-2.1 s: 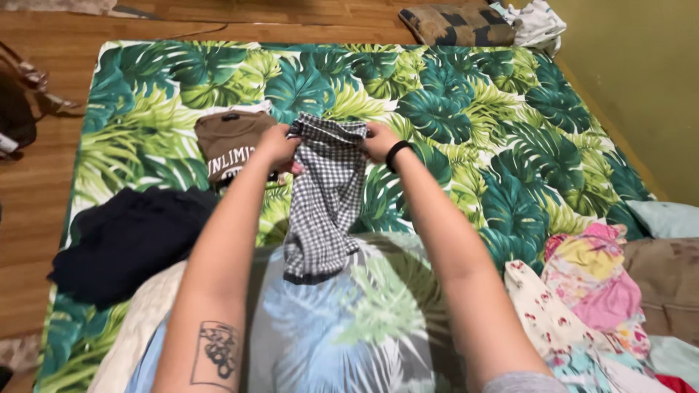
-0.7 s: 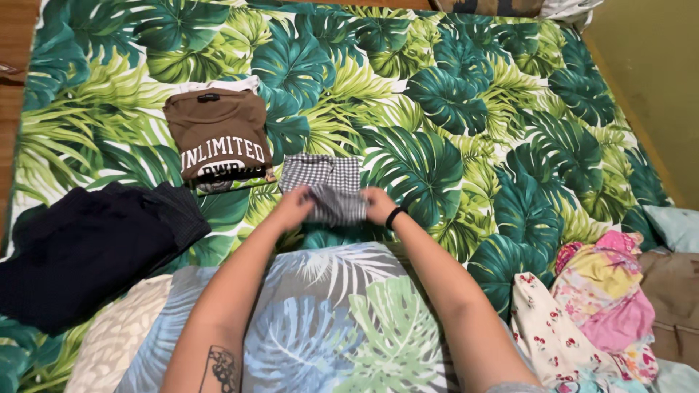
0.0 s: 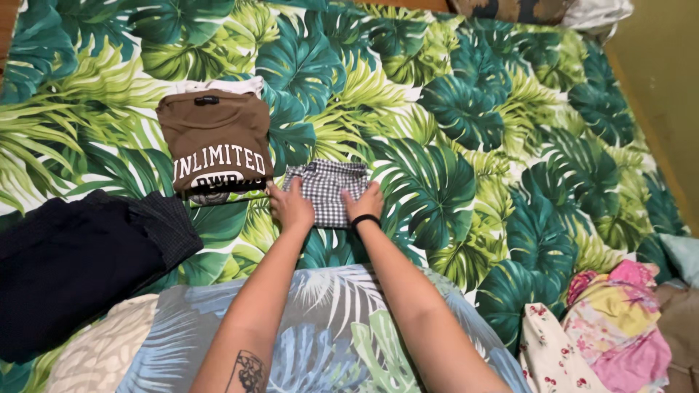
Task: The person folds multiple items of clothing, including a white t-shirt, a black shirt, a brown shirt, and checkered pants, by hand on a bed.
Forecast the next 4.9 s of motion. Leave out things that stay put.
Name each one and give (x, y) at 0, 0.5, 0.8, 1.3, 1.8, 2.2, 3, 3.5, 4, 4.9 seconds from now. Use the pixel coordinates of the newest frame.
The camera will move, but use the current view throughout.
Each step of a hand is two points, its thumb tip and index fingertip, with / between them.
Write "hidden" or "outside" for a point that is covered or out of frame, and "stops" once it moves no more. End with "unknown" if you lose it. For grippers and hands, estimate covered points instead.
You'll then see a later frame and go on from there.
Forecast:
black-and-white checkered pants: (325, 193) (318, 182) (254, 165) (36, 265) (47, 284) (37, 300) stops
left hand: (304, 202)/(299, 181) (297, 194)/(297, 176) (234, 196)/(223, 156) (28, 311)/outside (42, 305)/(18, 288) (208, 232)/(188, 190) (555, 311)/(590, 278) outside outside outside/(698, 372)
right hand: (346, 192)/(372, 182) (337, 192)/(342, 168) (283, 186)/(290, 143) (111, 263)/(86, 216) (121, 279)/(94, 240) (270, 217)/(279, 175) (638, 334)/outside outside outside outside

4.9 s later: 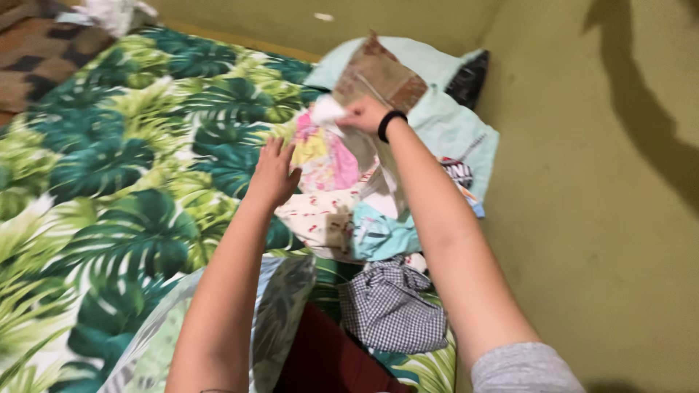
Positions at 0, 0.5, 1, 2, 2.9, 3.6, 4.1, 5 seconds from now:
white sleeveless top: (363, 147) (25, 143) outside (7, 362) (9, 388) outside outside outside
left hand: (299, 170)/(290, 142) (160, 211)/(69, 185) (116, 329)/(98, 288) outside outside outside outside outside
right hand: (342, 123)/(347, 126) (22, 83)/(1, 96) outside outside outside outside outside (59, 237)/(65, 234)

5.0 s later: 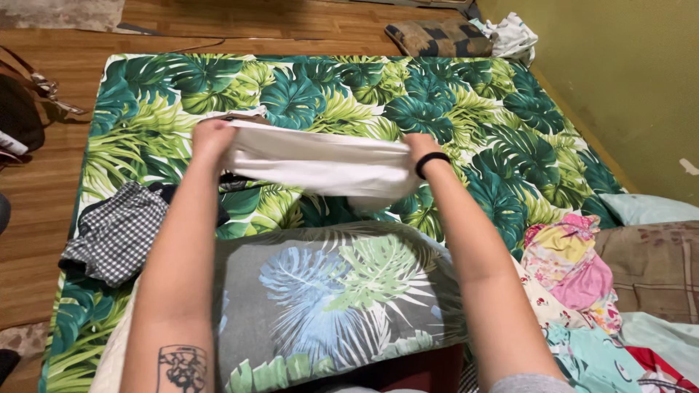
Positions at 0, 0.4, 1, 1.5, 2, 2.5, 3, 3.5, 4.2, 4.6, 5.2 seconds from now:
white sleeveless top: (322, 164) (328, 196) (398, 237) (336, 203) (340, 188) (338, 197) (317, 166) (296, 177) (320, 207) (323, 231) (328, 232)
left hand: (234, 129)/(235, 129) (292, 136)/(289, 141) (472, 329)/(486, 331) (284, 175)/(283, 172) (279, 179)/(263, 146) (329, 187)/(337, 202) (310, 134)/(331, 144) (251, 133)/(277, 138) (248, 196)/(246, 199) (245, 243)/(245, 232) (287, 245)/(275, 240)
right hand: (407, 143)/(407, 143) (358, 181)/(348, 163) (354, 177)/(346, 169) (365, 170)/(355, 173) (383, 110)/(374, 101) (346, 149)/(327, 141) (358, 165)/(357, 124) (368, 184)/(362, 180) (387, 194)/(384, 190) (394, 237)/(411, 242) (402, 228)/(405, 225)

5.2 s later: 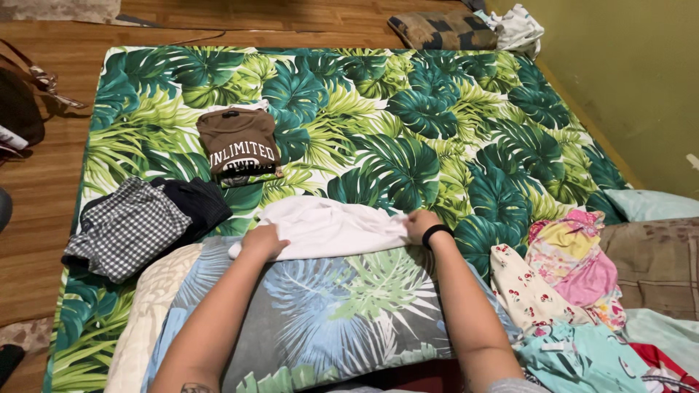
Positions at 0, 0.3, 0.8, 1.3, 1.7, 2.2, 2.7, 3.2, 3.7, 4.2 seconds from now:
white sleeveless top: (330, 228) (340, 220) (336, 154) (318, 150) (357, 144) (371, 161) (363, 144) (377, 150) (372, 146) (319, 126)
left hand: (288, 242)/(276, 236) (290, 216)/(286, 218) (253, 129)/(259, 103) (246, 128)/(243, 91) (261, 155)/(252, 100) (286, 174)/(268, 137) (272, 128)/(276, 100) (268, 149)/(275, 135) (274, 154)/(282, 147) (230, 88)/(222, 87)
right hand: (404, 225)/(407, 222) (424, 177)/(428, 176) (435, 99)/(430, 98) (413, 117)/(407, 117) (438, 78)/(438, 54) (449, 114)/(440, 91) (464, 74)/(458, 65) (450, 91)/(448, 80) (445, 54)/(445, 55) (399, 40)/(401, 42)

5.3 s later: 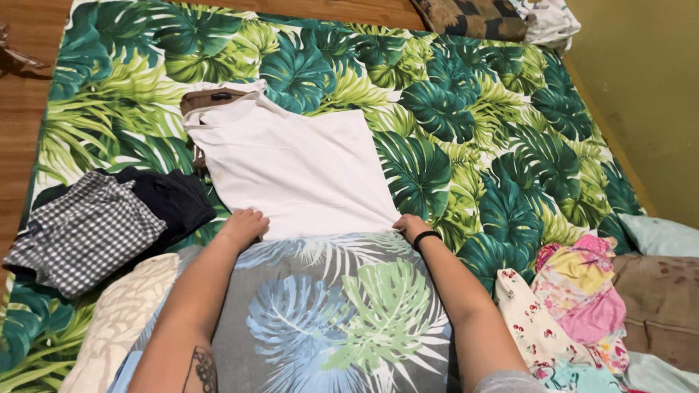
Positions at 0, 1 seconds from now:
left hand: (258, 228)/(259, 226) (253, 202)/(237, 194)
right hand: (397, 228)/(390, 224) (370, 166)/(376, 178)

